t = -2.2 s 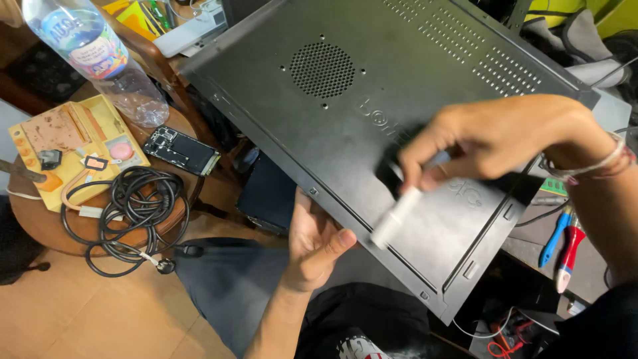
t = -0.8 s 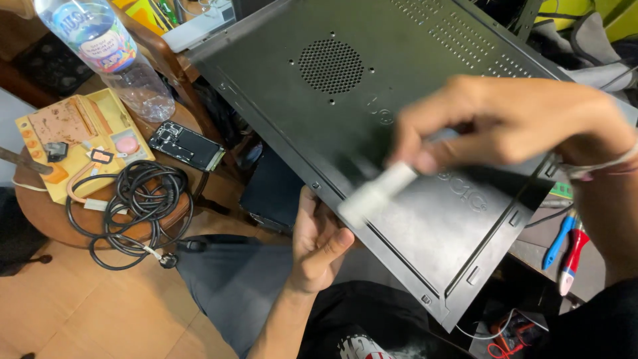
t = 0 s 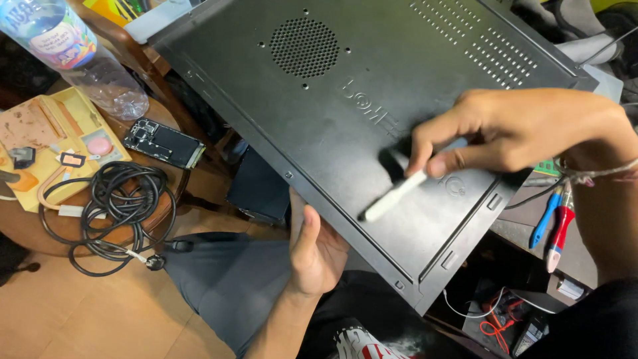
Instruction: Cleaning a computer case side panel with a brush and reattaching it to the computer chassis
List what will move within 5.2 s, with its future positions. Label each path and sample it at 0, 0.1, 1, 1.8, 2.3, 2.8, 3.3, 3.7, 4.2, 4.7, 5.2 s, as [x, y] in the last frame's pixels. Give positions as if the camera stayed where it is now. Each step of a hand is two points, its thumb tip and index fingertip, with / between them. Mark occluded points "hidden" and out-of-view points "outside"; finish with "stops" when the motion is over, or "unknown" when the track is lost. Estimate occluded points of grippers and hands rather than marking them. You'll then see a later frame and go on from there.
black computer case side panel: [377, 112] [375, 110] [380, 108] [378, 116] [389, 125] [394, 126] [407, 118] [409, 119] [402, 122] [405, 124] [410, 126]
white toothbrush: [415, 181] [425, 199] [456, 251] [412, 195] [376, 170] [351, 155] [310, 154] [346, 173] [417, 211] [398, 209] [313, 180]
left hand: [308, 211]/[308, 168] [319, 217]/[305, 163] [327, 211]/[315, 165] [325, 216]/[312, 174] [351, 237]/[322, 181] [357, 242]/[325, 179] [382, 245]/[349, 183] [376, 238]/[354, 186] [385, 247]/[364, 217] [393, 247]/[369, 197] [397, 249]/[376, 213]
right hand: [434, 175]/[418, 187] [440, 194]/[432, 204] [466, 239]/[455, 256] [427, 187]/[417, 202] [390, 158]/[400, 172] [361, 150]/[369, 160] [332, 145]/[337, 152] [359, 167]/[373, 173] [481, 218]/[443, 196] [421, 230]/[418, 215] [354, 183]/[372, 167]

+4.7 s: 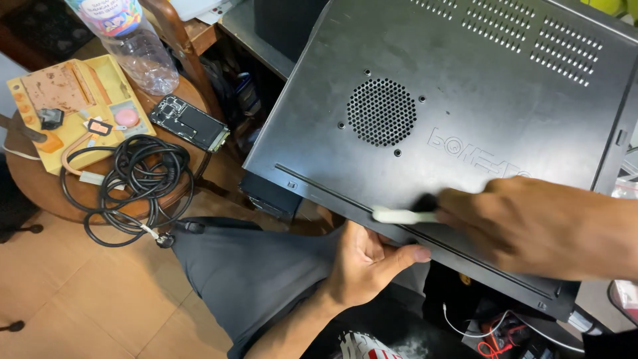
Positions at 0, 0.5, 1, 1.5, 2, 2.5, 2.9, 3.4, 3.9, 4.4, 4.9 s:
white toothbrush: [429, 216] [347, 177] [441, 189] [330, 175] [330, 163] [395, 197] [332, 165] [382, 165] [367, 166] [425, 206] [329, 162]
left hand: [425, 254]/[404, 200] [428, 256]/[408, 217] [388, 239]/[370, 184] [399, 241]/[398, 216] [399, 239]/[377, 188] [408, 251]/[385, 181] [399, 240]/[370, 173] [406, 245]/[385, 178] [408, 251]/[388, 185] [330, 206]/[341, 233] [328, 226]/[351, 170]
right hand: [452, 240]/[449, 224] [389, 184]/[409, 171] [452, 188]/[479, 201] [341, 178]/[368, 180] [365, 184]/[352, 169] [401, 189]/[415, 206] [336, 158]/[361, 151] [386, 156]/[429, 158] [378, 164]/[415, 160] [434, 200]/[440, 207] [337, 159]/[371, 151]

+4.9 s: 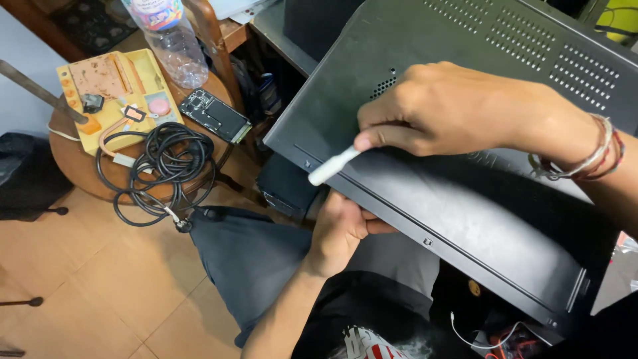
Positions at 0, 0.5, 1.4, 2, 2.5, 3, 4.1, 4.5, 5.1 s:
black computer case side panel: [474, 128] [464, 126] [442, 95] [447, 93] [449, 92] [445, 96] [441, 95] [432, 93] [424, 91]
white toothbrush: [352, 153] [381, 110] [452, 89] [478, 72] [425, 86] [404, 85] [384, 56] [343, 181] [342, 113]
left hand: [348, 212]/[370, 165] [376, 215]/[362, 171] [368, 222]/[370, 199] [385, 230]/[380, 195] [392, 232]/[386, 200] [378, 232]/[371, 198] [372, 234]/[272, 153] [364, 233]/[272, 152] [356, 233]/[265, 145]
right hand: [360, 149]/[393, 144] [398, 119]/[382, 98] [475, 112]/[449, 80] [500, 97]/[481, 63] [467, 126]/[437, 83] [451, 118]/[404, 78] [406, 67]/[375, 49] [373, 189]/[328, 195] [362, 111]/[333, 119]

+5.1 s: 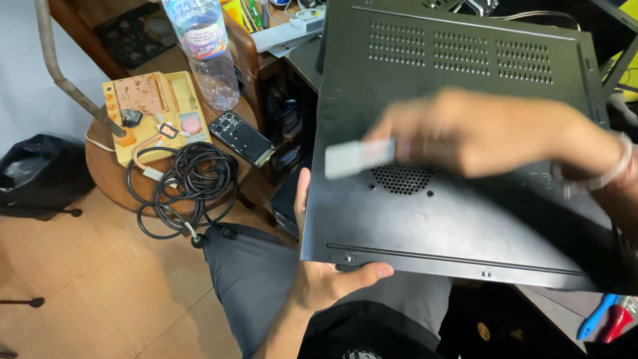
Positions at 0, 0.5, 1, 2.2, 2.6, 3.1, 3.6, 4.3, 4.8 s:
black computer case side panel: [461, 140] [460, 141] [457, 140] [436, 139] [436, 140] [437, 140] [438, 141] [447, 145] [450, 148]
white toothbrush: [381, 152] [366, 34] [363, 214] [359, 78] [314, 108] [335, 86] [332, 134] [378, 168] [332, 128]
left hand: [386, 266]/[303, 174] [384, 265]/[304, 178] [379, 261]/[301, 172] [321, 214]/[299, 245] [326, 210]/[306, 241] [329, 207]/[309, 236] [361, 238]/[344, 181] [386, 250]/[368, 191] [387, 251]/[364, 190]
right hand: [401, 152]/[371, 156] [379, 42]/[364, 27] [428, 226]/[363, 219] [380, 66]/[373, 69] [322, 104]/[322, 104] [348, 77]/[348, 80] [343, 132]/[349, 128] [382, 163]/[394, 165] [345, 127]/[345, 124]

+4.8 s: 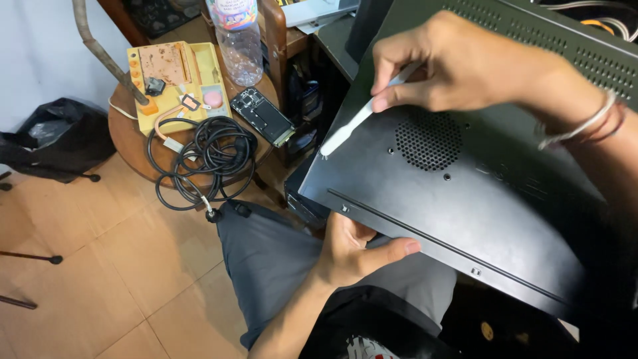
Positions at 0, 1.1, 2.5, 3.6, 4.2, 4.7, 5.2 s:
black computer case side panel: [496, 140] [495, 139] [507, 145] [507, 150] [508, 156] [516, 162] [522, 160]
white toothbrush: [368, 109] [412, 33] [387, 147] [443, 38] [373, 114] [431, 104] [479, 115]
left hand: [414, 243]/[394, 178] [405, 241]/[383, 172] [419, 266]/[405, 214] [405, 246]/[392, 193] [404, 254]/[392, 201] [415, 271]/[395, 203] [420, 270]/[405, 211]
right hand: [382, 109]/[383, 105] [431, 25]/[420, 32] [397, 140]/[402, 150] [457, 38]/[449, 45] [396, 110]/[383, 113] [468, 129]/[451, 112] [521, 140]/[499, 126]

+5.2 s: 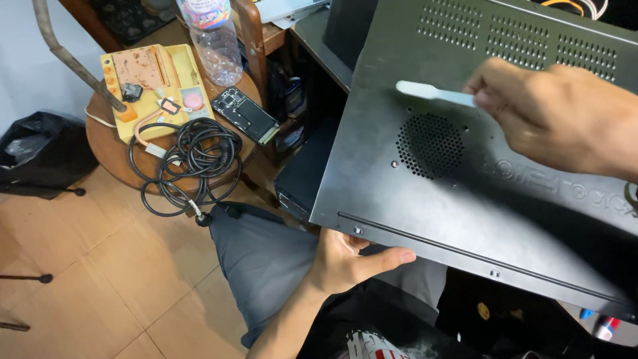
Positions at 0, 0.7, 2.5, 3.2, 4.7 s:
black computer case side panel: [498, 138] [501, 138] [504, 151] stops
white toothbrush: [457, 98] [424, 160] [361, 87] [406, 42] [346, 192]
left hand: [408, 254]/[391, 198] [392, 247]/[363, 182] [390, 249]/[333, 151] [394, 251]/[336, 150] [395, 252]/[353, 157]
right hand: [497, 119]/[476, 108] [454, 176]/[449, 166] [365, 92]/[364, 71] [421, 45]/[424, 44] [356, 179]/[349, 175]

